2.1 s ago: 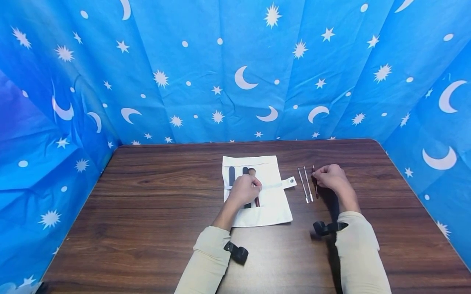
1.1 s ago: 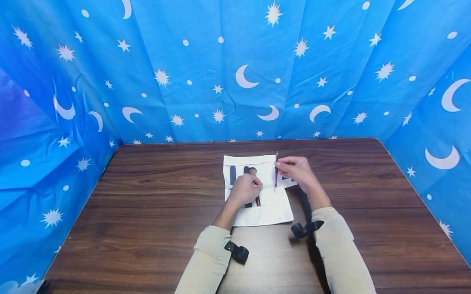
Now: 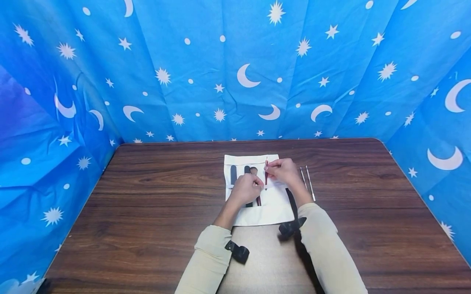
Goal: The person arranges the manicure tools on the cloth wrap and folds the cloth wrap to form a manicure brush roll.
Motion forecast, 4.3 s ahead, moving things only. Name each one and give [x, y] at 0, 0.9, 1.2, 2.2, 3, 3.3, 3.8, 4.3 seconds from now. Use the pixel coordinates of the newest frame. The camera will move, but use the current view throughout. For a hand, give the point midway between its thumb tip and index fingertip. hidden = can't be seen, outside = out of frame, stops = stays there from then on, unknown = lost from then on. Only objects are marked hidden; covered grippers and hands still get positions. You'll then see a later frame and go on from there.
thin red brush: [266, 173] [266, 185] [267, 186] [268, 193] stops
silver cuticle pusher: [311, 183] [311, 183] [311, 183] [311, 183] [315, 180] [316, 176] [309, 165] [281, 163]
right hand: [269, 168] [269, 178] [270, 179] [315, 175] [319, 180] [319, 175] [312, 159] [285, 158]

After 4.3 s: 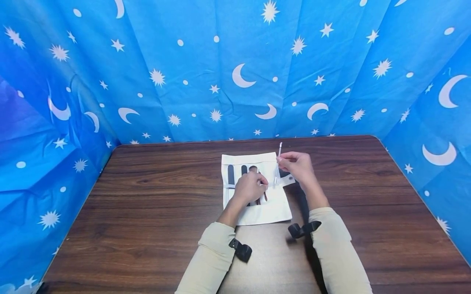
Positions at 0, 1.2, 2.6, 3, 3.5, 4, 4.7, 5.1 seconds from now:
silver cuticle pusher: [277, 163] [270, 175] [270, 180] stops
right hand: [282, 158] [274, 171] [273, 175] [273, 176] [276, 174] [310, 174] [304, 177] [305, 177]

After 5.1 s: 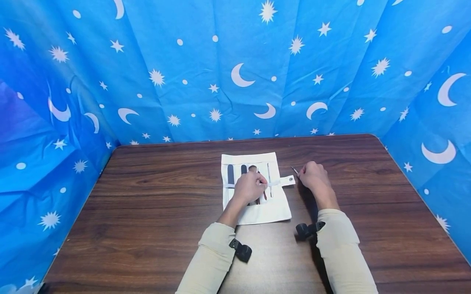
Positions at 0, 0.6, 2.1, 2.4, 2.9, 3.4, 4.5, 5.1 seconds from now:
silver cuticle pusher: [302, 179] [298, 168] [276, 170] [276, 176] [277, 181] [277, 181] [253, 165] [253, 165]
left hand: [270, 184] [269, 184] [269, 184] [269, 184] [269, 184] [270, 184] [224, 155] [226, 162]
right hand: [304, 176] [298, 161] [278, 164] [279, 168] [279, 172] [279, 173] [293, 208] [293, 213]

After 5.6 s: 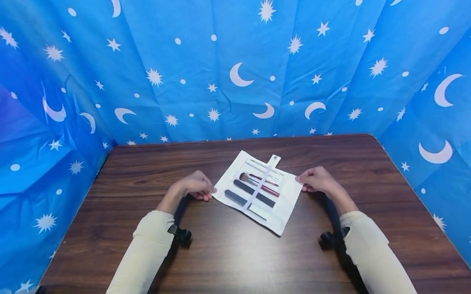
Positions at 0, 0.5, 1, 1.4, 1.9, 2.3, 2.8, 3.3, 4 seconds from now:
white cloth wrap: [257, 190] [257, 188] [257, 187] [256, 188] [256, 188] [257, 187] [255, 181] stops
left hand: [218, 193] [219, 214] [219, 214] [221, 203] [231, 208] [229, 204] [227, 196] [228, 186] [230, 194]
right hand: [300, 181] [287, 161] [286, 160] [289, 163] [292, 204] [294, 204] [296, 196] [296, 190] [289, 188]

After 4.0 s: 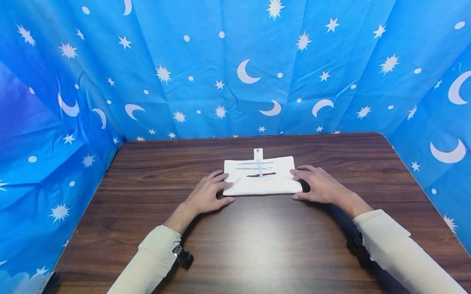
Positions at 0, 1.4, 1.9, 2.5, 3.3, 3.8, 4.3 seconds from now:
left hand: [236, 191] [230, 176] [236, 172] [257, 178] stops
right hand: [295, 186] [303, 178] [302, 177] [301, 177] [270, 156] [264, 157] [264, 169]

